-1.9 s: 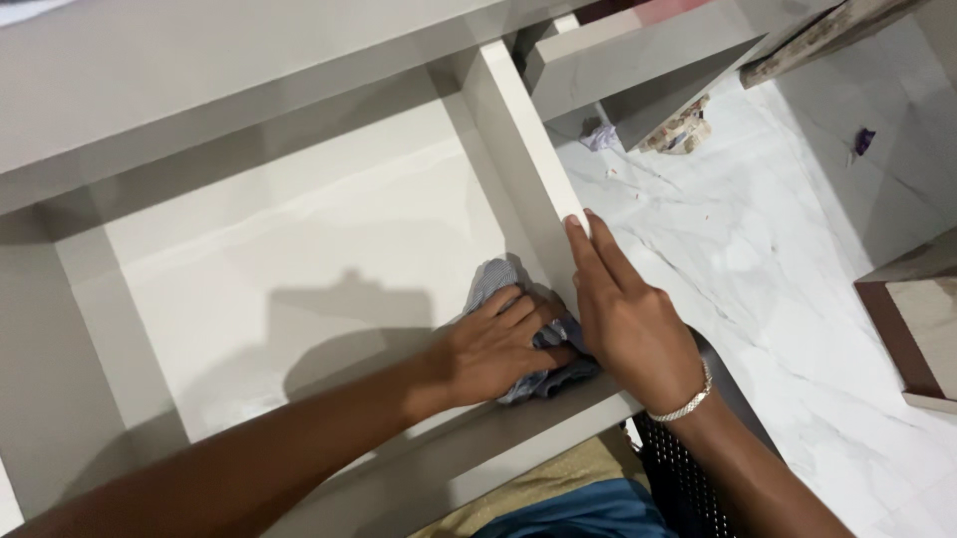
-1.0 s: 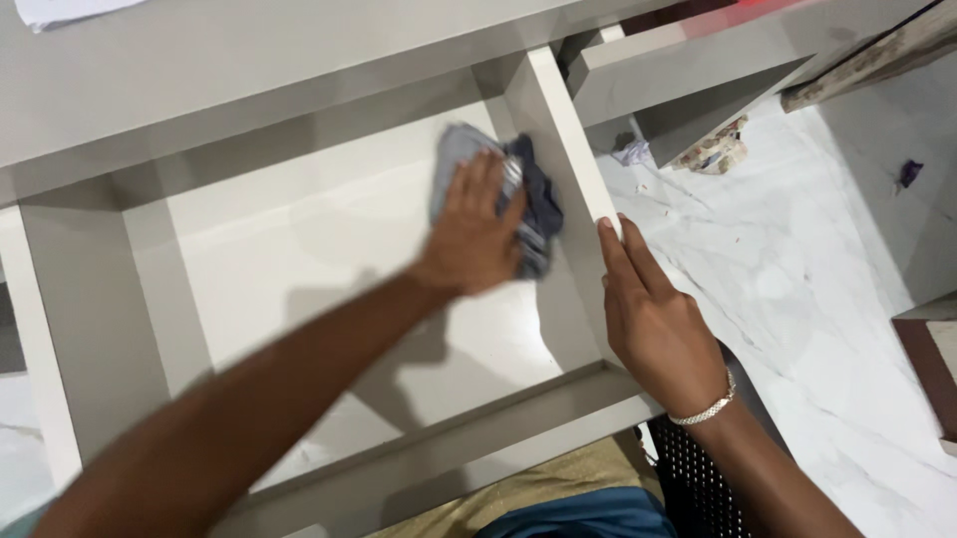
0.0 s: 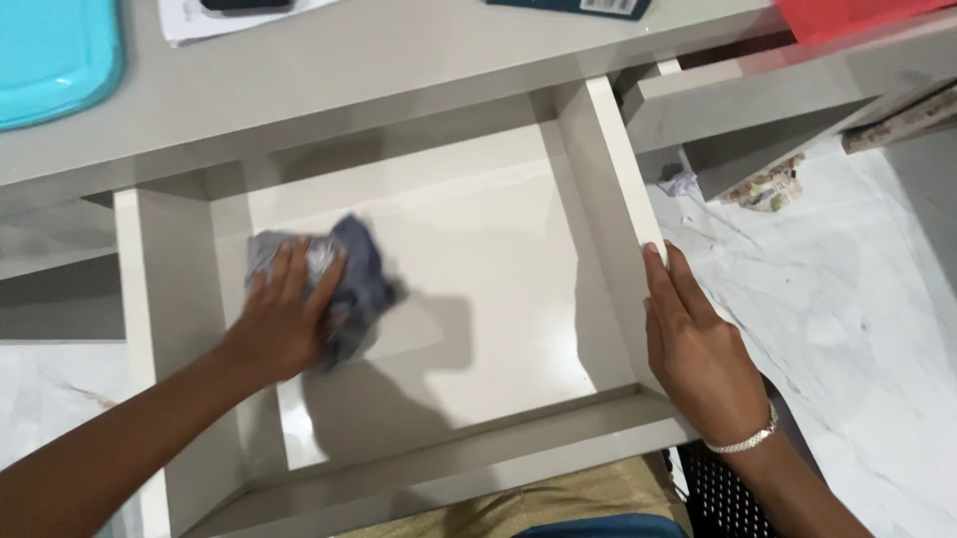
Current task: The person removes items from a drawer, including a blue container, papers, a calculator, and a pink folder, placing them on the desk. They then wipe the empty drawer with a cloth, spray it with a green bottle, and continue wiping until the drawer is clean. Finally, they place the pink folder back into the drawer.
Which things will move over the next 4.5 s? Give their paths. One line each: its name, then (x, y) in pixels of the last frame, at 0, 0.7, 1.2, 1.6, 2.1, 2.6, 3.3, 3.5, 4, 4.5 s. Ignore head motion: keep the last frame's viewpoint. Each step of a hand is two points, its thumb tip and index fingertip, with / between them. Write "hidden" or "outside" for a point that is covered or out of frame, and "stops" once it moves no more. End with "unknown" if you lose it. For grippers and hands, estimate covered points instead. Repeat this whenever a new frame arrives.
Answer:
grey-blue cloth: (326, 284) (446, 285) (485, 147) (523, 339) (336, 183) (514, 148) (581, 135) (590, 137) (606, 232) (647, 326)
left hand: (343, 317)/(344, 252) (458, 330)/(449, 261) (506, 163)/(479, 141) (520, 395)/(542, 323) (350, 183)/(330, 171) (518, 143)/(491, 100) (540, 89)/(553, 100) (565, 89)/(585, 100) (636, 253)/(596, 205) (670, 368)/(640, 329)
right hand: (649, 311)/(652, 247) (641, 320)/(632, 259) (618, 330)/(602, 272) (647, 326)/(615, 277) (660, 334)/(619, 282) (658, 332)/(616, 278) (653, 336)/(614, 288) (666, 327)/(626, 274) (640, 321)/(663, 242) (760, 336)/(705, 242)

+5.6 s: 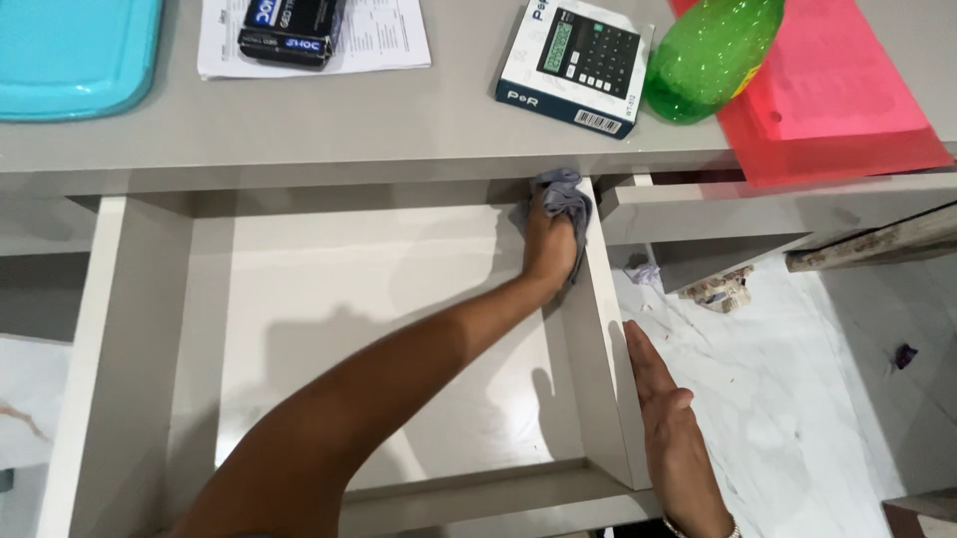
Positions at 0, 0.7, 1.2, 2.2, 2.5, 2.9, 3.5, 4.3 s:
grey-blue cloth: (561, 212) (557, 209) (600, 425) (365, 422) (181, 459) (178, 441) (255, 201) (200, 446)
left hand: (560, 210)/(567, 178) (552, 189)/(551, 184) (589, 447)/(588, 423) outside/(6, 404) (54, 467)/(55, 443) (62, 482)/(52, 499) (115, 478)/(84, 460) (73, 482)/(57, 477)
right hand: (688, 387)/(637, 331) (654, 397)/(634, 337) (673, 414)/(648, 340) (335, 425)/(346, 393) (144, 494)/(157, 468) (147, 416)/(151, 417) (249, 153)/(265, 146) (196, 506)/(185, 490)

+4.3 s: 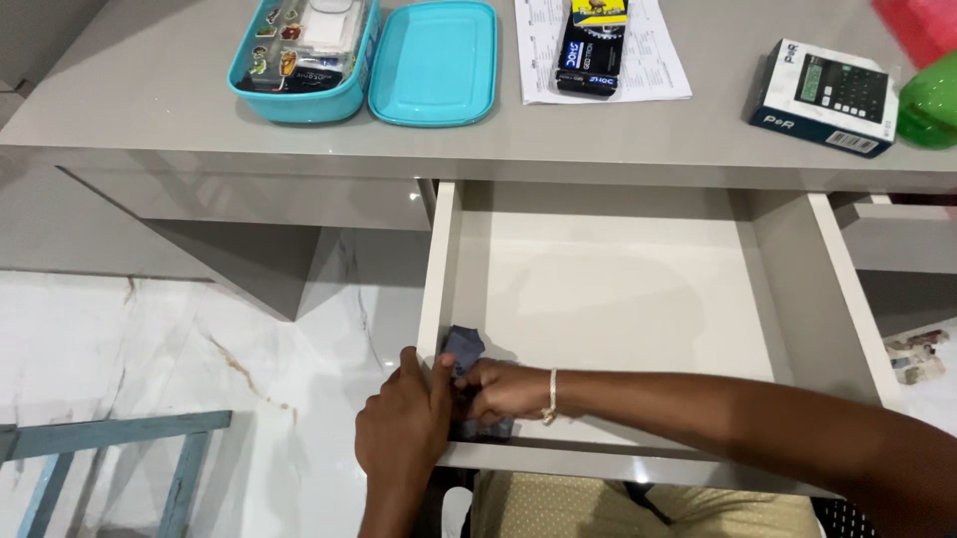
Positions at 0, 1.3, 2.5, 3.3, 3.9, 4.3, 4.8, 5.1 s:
grey-blue cloth: (468, 374) (489, 210) (622, 251) (567, 286) (524, 241) (504, 279) (501, 285) (500, 349)
left hand: (445, 357)/(411, 364) (469, 359)/(424, 356) (424, 339)/(425, 358) (437, 343)/(414, 370) stops
right hand: (468, 417)/(455, 407) (503, 173)/(498, 175) (646, 245)/(626, 249) (570, 330)/(544, 282) (489, 279)/(490, 247) (490, 335)/(480, 295) (493, 338)/(481, 308) (492, 391)/(479, 365)

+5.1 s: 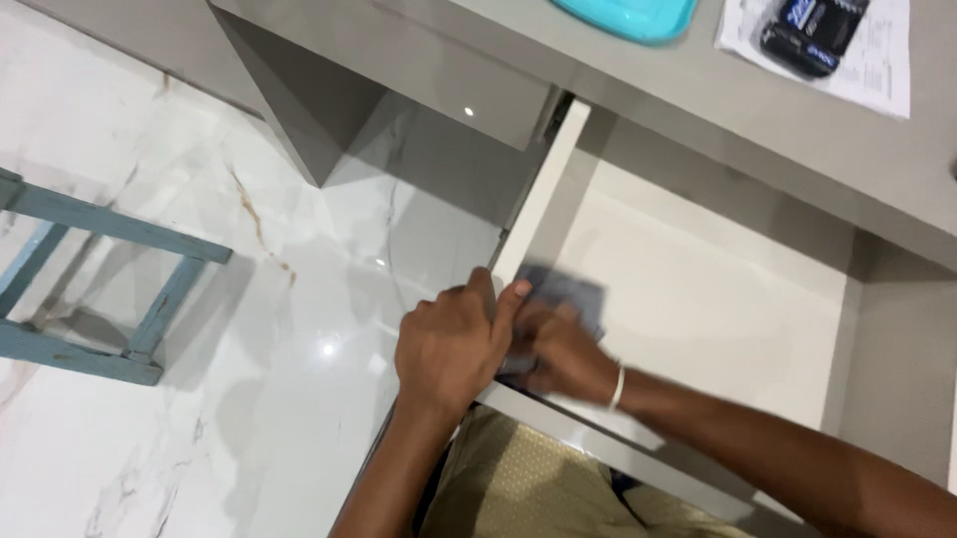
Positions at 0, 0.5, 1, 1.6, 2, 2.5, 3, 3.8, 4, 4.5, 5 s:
grey-blue cloth: (550, 314) (585, 240) (579, 251) (595, 215) (553, 329) (611, 150) (632, 158) (606, 193) (684, 215) (545, 343) (675, 264)
left hand: (518, 284)/(480, 305) (516, 277)/(481, 312) (518, 281)/(480, 308) (516, 280)/(479, 312) (514, 289)/(474, 303) (524, 297)/(479, 305) (512, 296)/(470, 298) (513, 300)/(472, 324) (509, 298)/(471, 321) stops
right hand: (525, 353)/(522, 321) (544, 270)/(553, 235) (531, 279)/(537, 248) (556, 247)/(566, 199) (526, 394)/(509, 348) (594, 152)/(595, 130) (625, 145)/(639, 134) (559, 202)/(581, 171) (660, 232)/(681, 204) (530, 378)/(513, 340) (646, 314)/(638, 275)

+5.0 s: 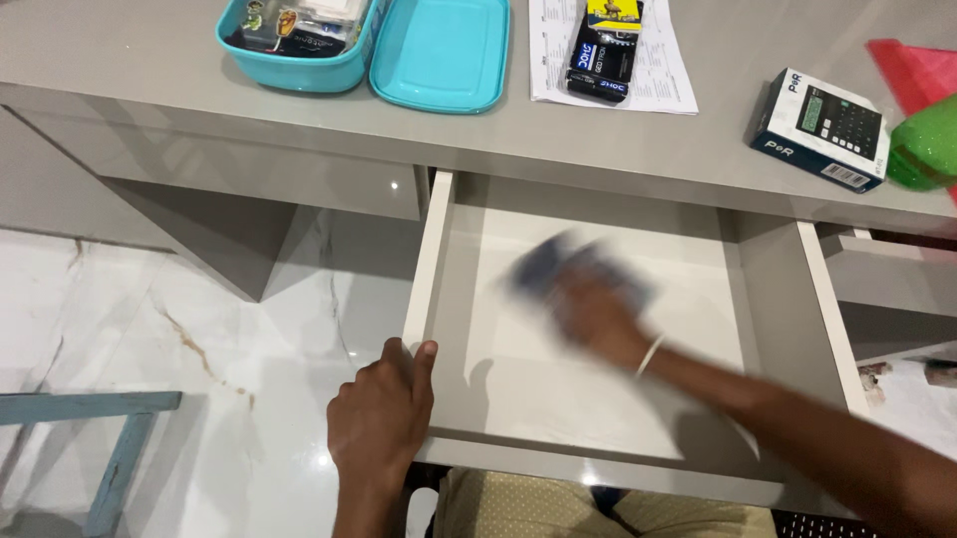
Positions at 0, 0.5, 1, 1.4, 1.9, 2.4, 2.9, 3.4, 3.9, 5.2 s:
grey-blue cloth: (577, 278) (696, 279) (699, 306) (710, 361) (684, 397) (683, 324) (667, 245) (708, 407) (612, 250) (671, 332)
left hand: (425, 345)/(402, 376) (428, 342)/(405, 371) (420, 343)/(396, 374) (414, 343)/(387, 364) (621, 412)/(631, 366) (696, 365)/(725, 326) (713, 244)/(698, 227) (726, 434)/(748, 417) (622, 288)/(640, 260) (685, 370)/(731, 344)
right hand: (566, 327)/(550, 295) (639, 332)/(626, 299) (679, 350)/(667, 314) (722, 380)/(707, 349) (747, 403)/(728, 359) (825, 374)/(829, 320) (814, 371)/(822, 314) (822, 374)/(835, 321) (826, 371)/(833, 325) (828, 359)/(820, 317)

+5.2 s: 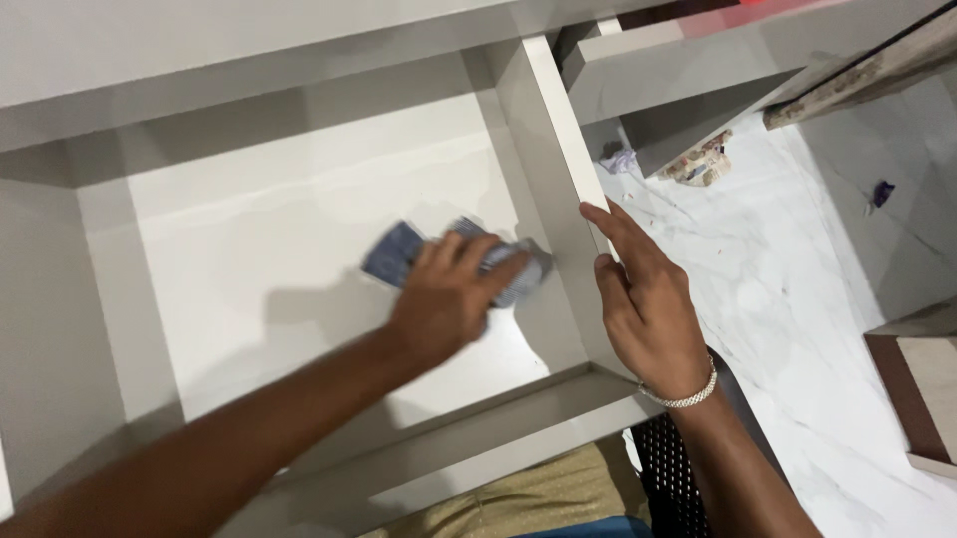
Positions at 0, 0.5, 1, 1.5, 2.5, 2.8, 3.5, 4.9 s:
grey-blue cloth: (456, 262) (527, 346) (464, 343) (498, 254) (485, 296) (522, 337) (535, 348) (173, 184)
left hand: (478, 308)/(519, 258) (551, 367)/(596, 348) (479, 375)/(532, 362) (492, 281)/(512, 235) (533, 325)/(565, 307) (538, 357)/(574, 326) (552, 374)/(582, 347) (251, 178)/(209, 139)
right hand: (605, 262)/(589, 207) (601, 262)/(589, 208) (599, 257)/(589, 202) (600, 255)/(591, 203) (594, 261)/(587, 208) (597, 262)/(591, 211) (595, 260)/(588, 208) (553, 294)/(545, 237)

